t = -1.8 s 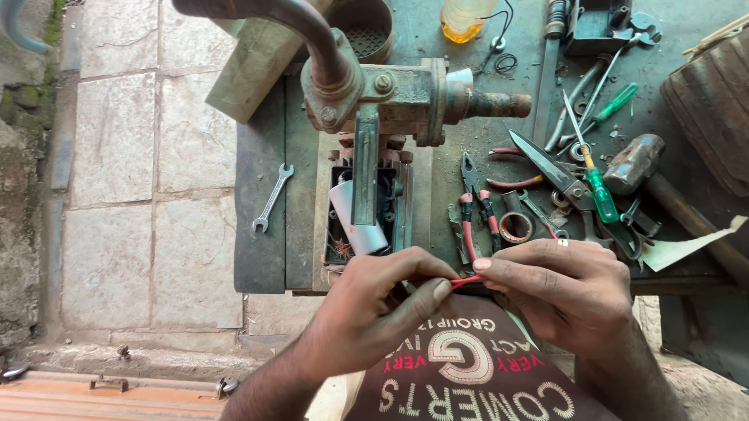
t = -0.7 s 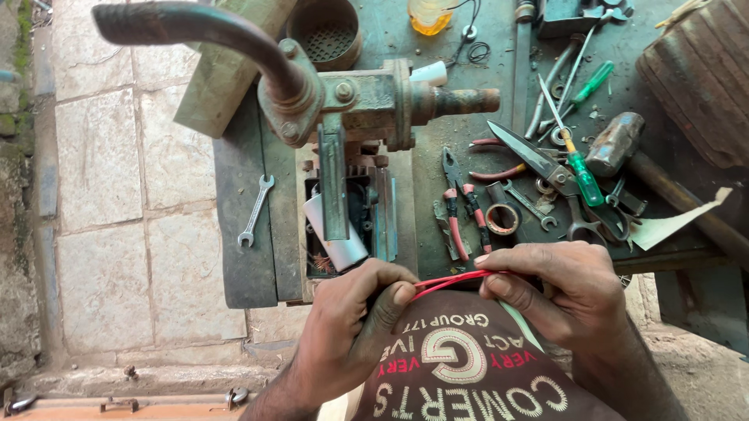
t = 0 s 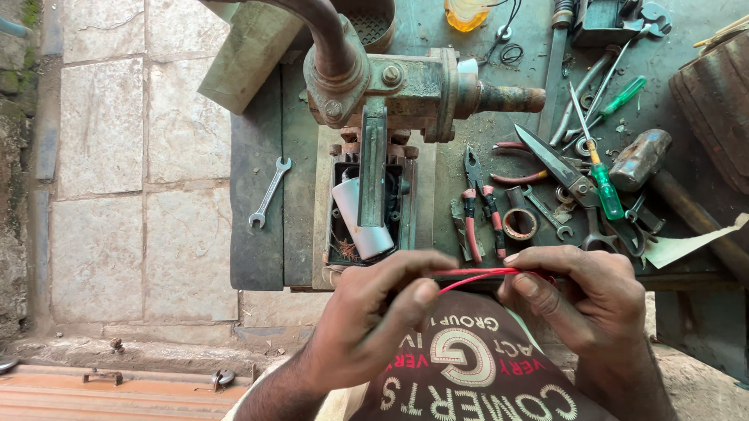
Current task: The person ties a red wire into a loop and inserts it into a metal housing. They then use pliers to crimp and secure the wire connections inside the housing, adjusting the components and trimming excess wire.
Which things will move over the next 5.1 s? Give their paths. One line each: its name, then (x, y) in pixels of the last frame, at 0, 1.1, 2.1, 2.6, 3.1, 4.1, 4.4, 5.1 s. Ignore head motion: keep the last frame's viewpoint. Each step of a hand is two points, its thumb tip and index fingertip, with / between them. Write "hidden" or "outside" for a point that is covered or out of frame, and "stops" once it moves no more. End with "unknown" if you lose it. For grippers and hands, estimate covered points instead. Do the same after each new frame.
red wire: (474, 275) (487, 298) (464, 294) (466, 288) (470, 310) (466, 292) (476, 288) (463, 281)
left hand: (428, 287)/(445, 264) (450, 330)/(461, 308) (439, 296)/(455, 304) (439, 298)/(467, 287) (439, 318)/(455, 320) (444, 297)/(447, 286) (452, 288)/(460, 277) (449, 286)/(451, 284)
right hand: (520, 277)/(517, 262) (523, 280)/(511, 254) (507, 275)/(497, 249) (507, 300)/(484, 265) (476, 316)/(467, 262) (505, 285)/(492, 262) (500, 262)/(494, 251) (497, 242)/(496, 226)

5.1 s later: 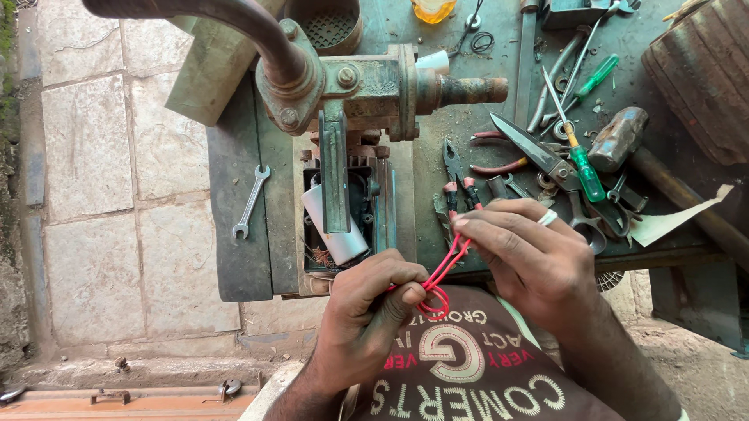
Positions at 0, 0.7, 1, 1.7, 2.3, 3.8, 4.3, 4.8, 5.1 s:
red wire: (438, 278) (459, 268) (451, 270) (445, 271) (446, 280) (474, 287) (467, 289) (526, 310) (484, 310)
left hand: (423, 285)/(427, 282) (440, 284)/(440, 271) (436, 282)/(431, 266) (431, 279)/(427, 256) (437, 288)/(429, 267) (429, 296)/(421, 277) (460, 355)/(444, 241) (473, 319)/(467, 269) (472, 331)/(442, 328)
right hand: (470, 236)/(466, 220) (480, 223)/(477, 208) (466, 234)/(461, 217) (461, 255)/(455, 235) (463, 273)/(447, 236) (529, 295)/(507, 271) (494, 291)/(491, 262) (475, 293)/(486, 280) (486, 294)/(501, 285)

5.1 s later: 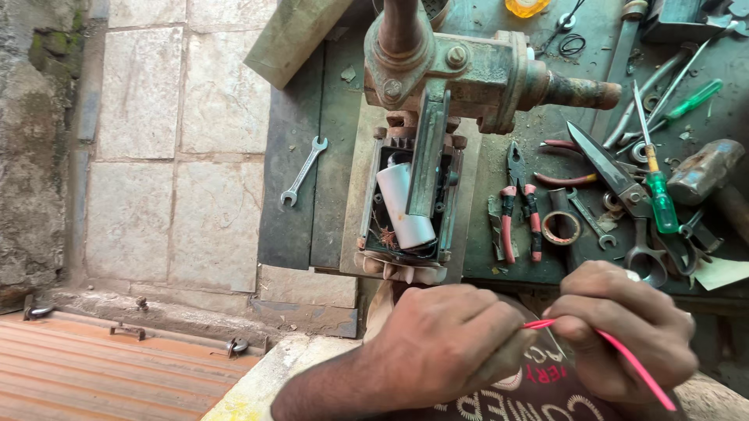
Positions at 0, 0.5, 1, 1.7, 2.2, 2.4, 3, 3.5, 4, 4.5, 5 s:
red wire: (544, 324) (529, 310) (512, 295) (511, 314) (496, 328) (490, 334) (526, 374) (514, 377) (528, 359) (512, 312) (507, 305)
left hand: (529, 344)/(497, 335) (495, 351)/(506, 273) (476, 313)/(500, 304) (466, 314)/(451, 332) (486, 352)/(505, 295) (485, 355)/(498, 319) (496, 394)/(465, 375) (485, 371)/(460, 363) (518, 367)/(519, 348) (485, 318)/(490, 321) (488, 311)/(491, 311)
right hand: (550, 308)/(564, 302) (618, 300)/(602, 294) (564, 359)/(565, 260) (532, 363)/(525, 312) (524, 347)/(523, 326) (531, 365)/(515, 352) (648, 382)/(602, 400) (665, 358)/(617, 405) (688, 396)/outside (617, 296)/(567, 281) (590, 314)/(574, 260)

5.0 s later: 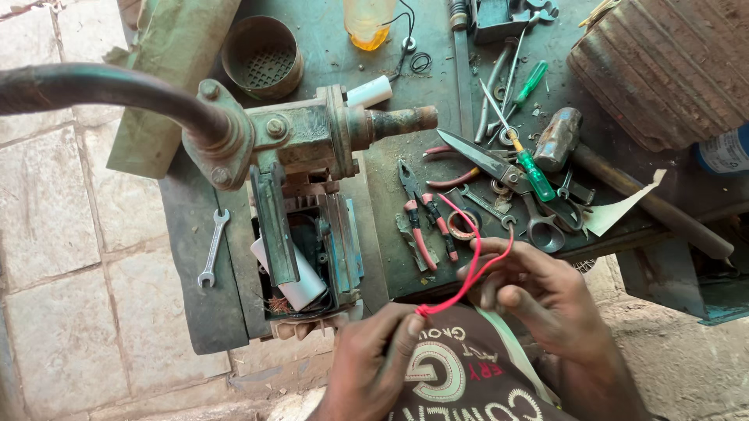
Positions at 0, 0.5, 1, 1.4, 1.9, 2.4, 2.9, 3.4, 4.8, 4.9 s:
red wire: (439, 308) (451, 302) (394, 266) (342, 319) (250, 400) (185, 361) (195, 309) (211, 293) (211, 253) (213, 245)
left hand: (421, 319)/(427, 317) (424, 327)/(417, 312) (378, 303)/(365, 291) (286, 333)/(279, 328) (300, 405)/(281, 342) (232, 295)/(228, 277) (241, 245)/(235, 231) (263, 235)/(256, 225) (272, 245)/(276, 224) (274, 241)/(281, 218)
right hand: (507, 295)/(484, 247) (509, 251)/(492, 219) (539, 251)/(533, 232) (404, 312)/(396, 285) (348, 338)/(325, 324) (337, 290)/(339, 267) (384, 272)/(388, 252) (385, 274)/(389, 252) (382, 266)/(386, 243) (378, 253)/(379, 235)

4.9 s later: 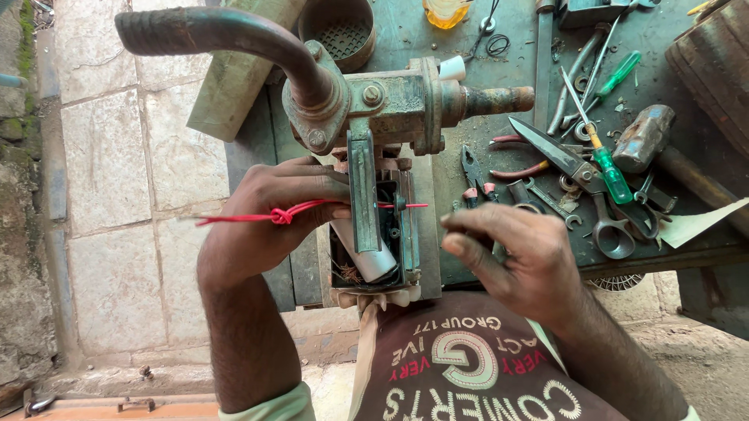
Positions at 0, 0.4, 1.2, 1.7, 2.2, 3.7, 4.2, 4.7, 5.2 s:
red wire: (287, 215) (306, 204) (351, 236) (409, 186) (438, 150) (438, 167) (489, 177) (458, 179) (444, 182)
left hand: (343, 218)/(354, 196) (361, 218)/(364, 198) (356, 238)/(351, 220) (358, 231)/(340, 186) (346, 216)/(347, 179) (447, 164)/(442, 135) (406, 168)/(392, 138) (371, 175)/(367, 155) (351, 183)/(351, 155)
right hand: (446, 240)/(447, 222) (439, 209)/(434, 190) (415, 223)/(407, 202) (442, 180)/(449, 159) (506, 171)/(502, 164) (511, 171)/(513, 147) (558, 193)/(556, 187) (536, 181)/(534, 173) (493, 240)/(494, 228)

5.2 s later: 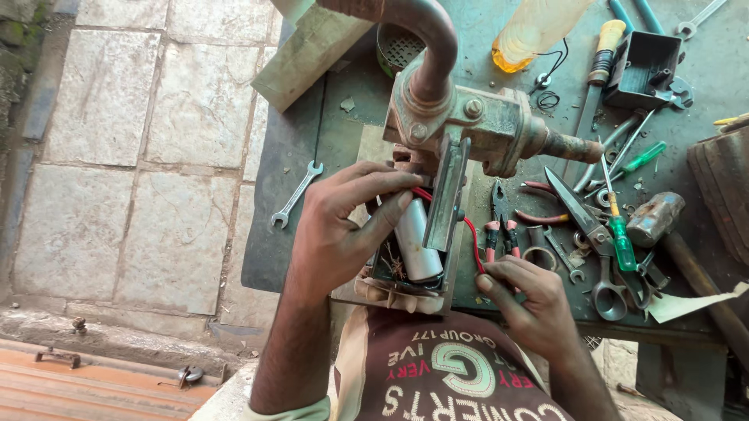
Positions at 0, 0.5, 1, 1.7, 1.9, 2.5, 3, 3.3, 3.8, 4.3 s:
red wire: (467, 222) (477, 215) (424, 209) stops
silver cylindrical capacitor: (415, 240) (415, 240) (415, 240) (415, 240) (415, 240) (418, 246) (377, 306) (357, 324) (302, 244) (313, 247)
left hand: (404, 201)/(413, 178) (411, 232)/(423, 213) (369, 252)/(409, 229) (399, 263)/(392, 254) (388, 245)/(382, 238) (392, 253)/(375, 214) (325, 264)/(352, 242) (304, 327)/(323, 305) (291, 262)/(303, 248) (327, 244)/(332, 218)
right hand: (484, 283)/(485, 272) (518, 256)/(539, 207) (458, 246)/(465, 212) (449, 241)/(455, 214) (441, 255)/(454, 221) (423, 290)/(448, 244) (387, 328)/(395, 300) (370, 344)/(373, 335) (440, 275)/(447, 258) (417, 264)/(426, 247)

